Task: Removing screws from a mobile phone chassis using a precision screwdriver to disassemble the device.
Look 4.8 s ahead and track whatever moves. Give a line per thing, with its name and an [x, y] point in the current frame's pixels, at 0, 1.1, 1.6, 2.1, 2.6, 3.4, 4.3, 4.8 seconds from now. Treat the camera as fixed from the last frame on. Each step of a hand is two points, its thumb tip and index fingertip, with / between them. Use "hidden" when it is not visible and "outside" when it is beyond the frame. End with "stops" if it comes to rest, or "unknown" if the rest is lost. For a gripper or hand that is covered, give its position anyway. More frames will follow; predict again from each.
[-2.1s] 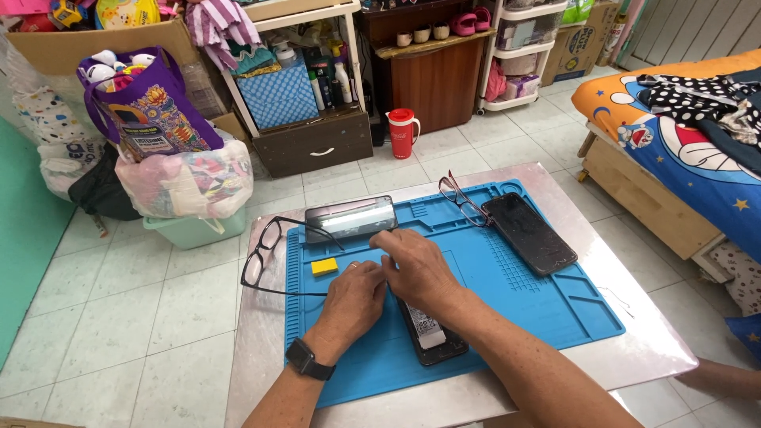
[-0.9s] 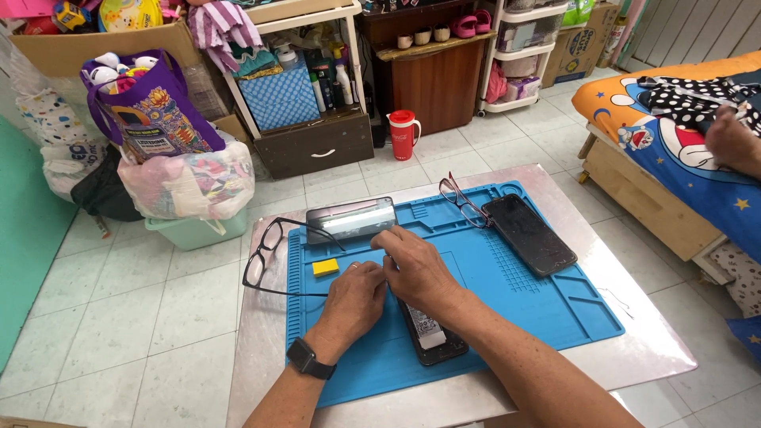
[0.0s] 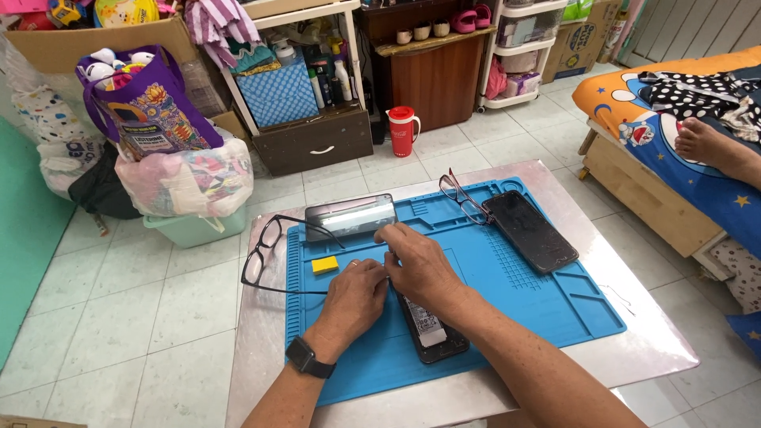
black precision screwdriver: [396, 259] [396, 258] [397, 256] [399, 260] [398, 266] [395, 275] [395, 273] [400, 250]
left hand: [383, 279]/[389, 281] [385, 280]/[388, 282] [384, 280]/[386, 284] [383, 270]/[386, 235] [383, 269]/[385, 235] [378, 276]/[387, 267] [379, 272]/[386, 271] [374, 268]/[383, 263]
right hand: [386, 254]/[383, 250] [391, 249]/[396, 253] [388, 246]/[399, 255] [394, 249]/[382, 249] [388, 240]/[375, 224] [392, 251]/[371, 224] [389, 250]/[368, 222] [391, 246]/[374, 217]

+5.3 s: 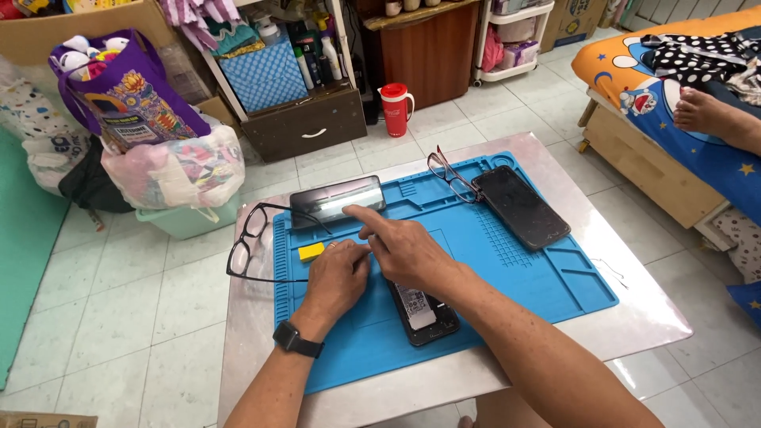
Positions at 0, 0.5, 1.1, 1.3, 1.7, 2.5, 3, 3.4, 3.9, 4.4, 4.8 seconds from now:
right hand: [378, 238]/[347, 203] [371, 236]/[349, 198] [375, 236]/[352, 199] [376, 233]/[359, 194] [378, 231]/[363, 202] [377, 235]/[355, 202] [376, 237]/[353, 206] [376, 236]/[353, 208] [378, 237]/[359, 213] stops

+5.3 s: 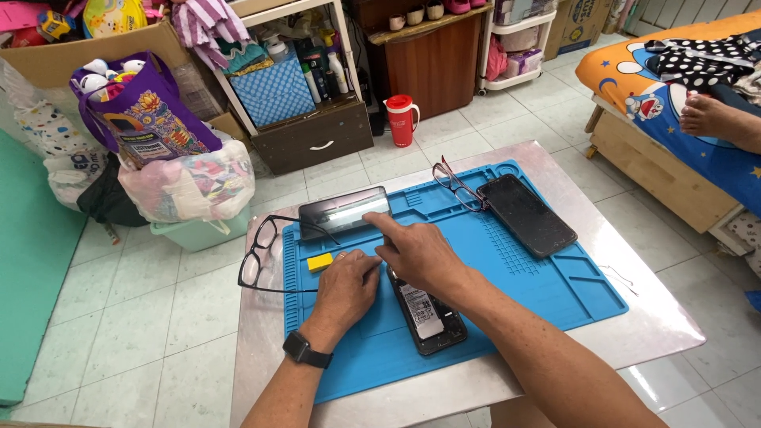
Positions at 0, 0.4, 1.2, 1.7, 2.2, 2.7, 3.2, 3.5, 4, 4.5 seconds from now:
black precision screwdriver: [389, 244] [389, 243] [386, 246] [392, 243] [386, 247] [395, 240] [418, 219] [412, 232] [401, 241] [388, 261]
right hand: [384, 247]/[365, 215] [380, 245]/[370, 222] [377, 247]/[364, 225] [384, 244]/[371, 226] [377, 249]/[362, 226] [384, 248]/[369, 205] [413, 197]/[408, 175] [408, 205]/[399, 191] [395, 222]/[383, 207] [376, 242]/[360, 224]

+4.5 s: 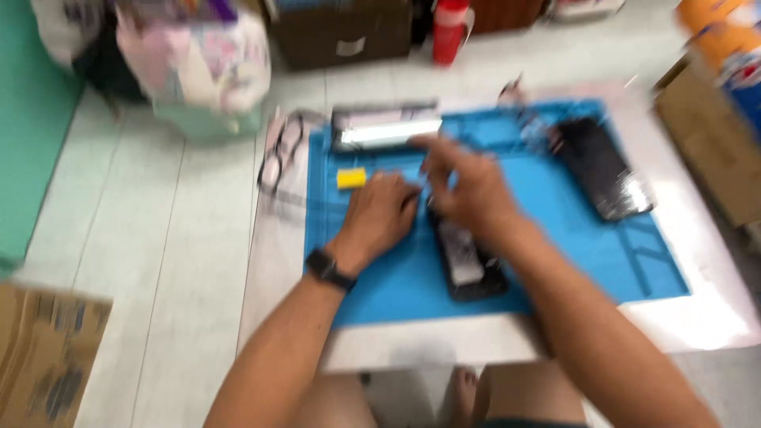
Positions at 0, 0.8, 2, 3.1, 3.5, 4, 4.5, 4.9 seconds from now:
black precision screwdriver: [438, 193] hidden hidden hidden hidden hidden hidden [442, 174]
right hand: [427, 169]/[414, 143] [445, 168]/[419, 121] [442, 164]/[428, 129] [444, 168]/[437, 133] [450, 169]/[433, 131] [440, 165]/[429, 132] [438, 174]/[421, 135] [445, 169]/[429, 137]

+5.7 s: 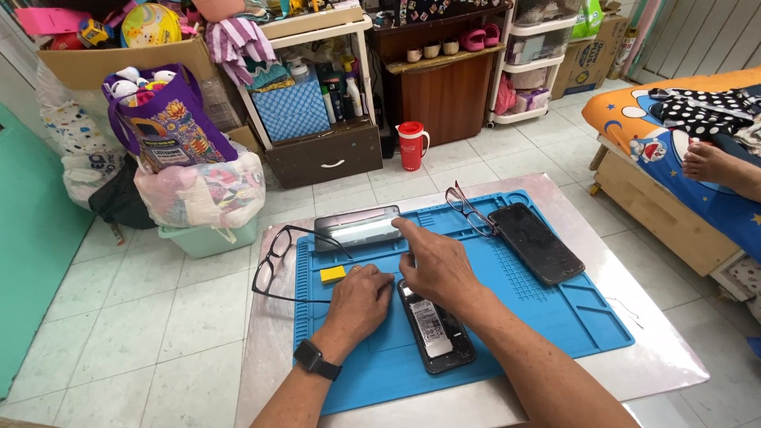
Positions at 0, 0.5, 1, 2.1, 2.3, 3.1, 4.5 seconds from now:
right hand: [410, 254]/[393, 224] [409, 253]/[398, 230] [406, 256]/[394, 239] [407, 249]/[399, 244] [409, 251]/[397, 241] [402, 270]/[377, 241] [401, 262]/[380, 235]

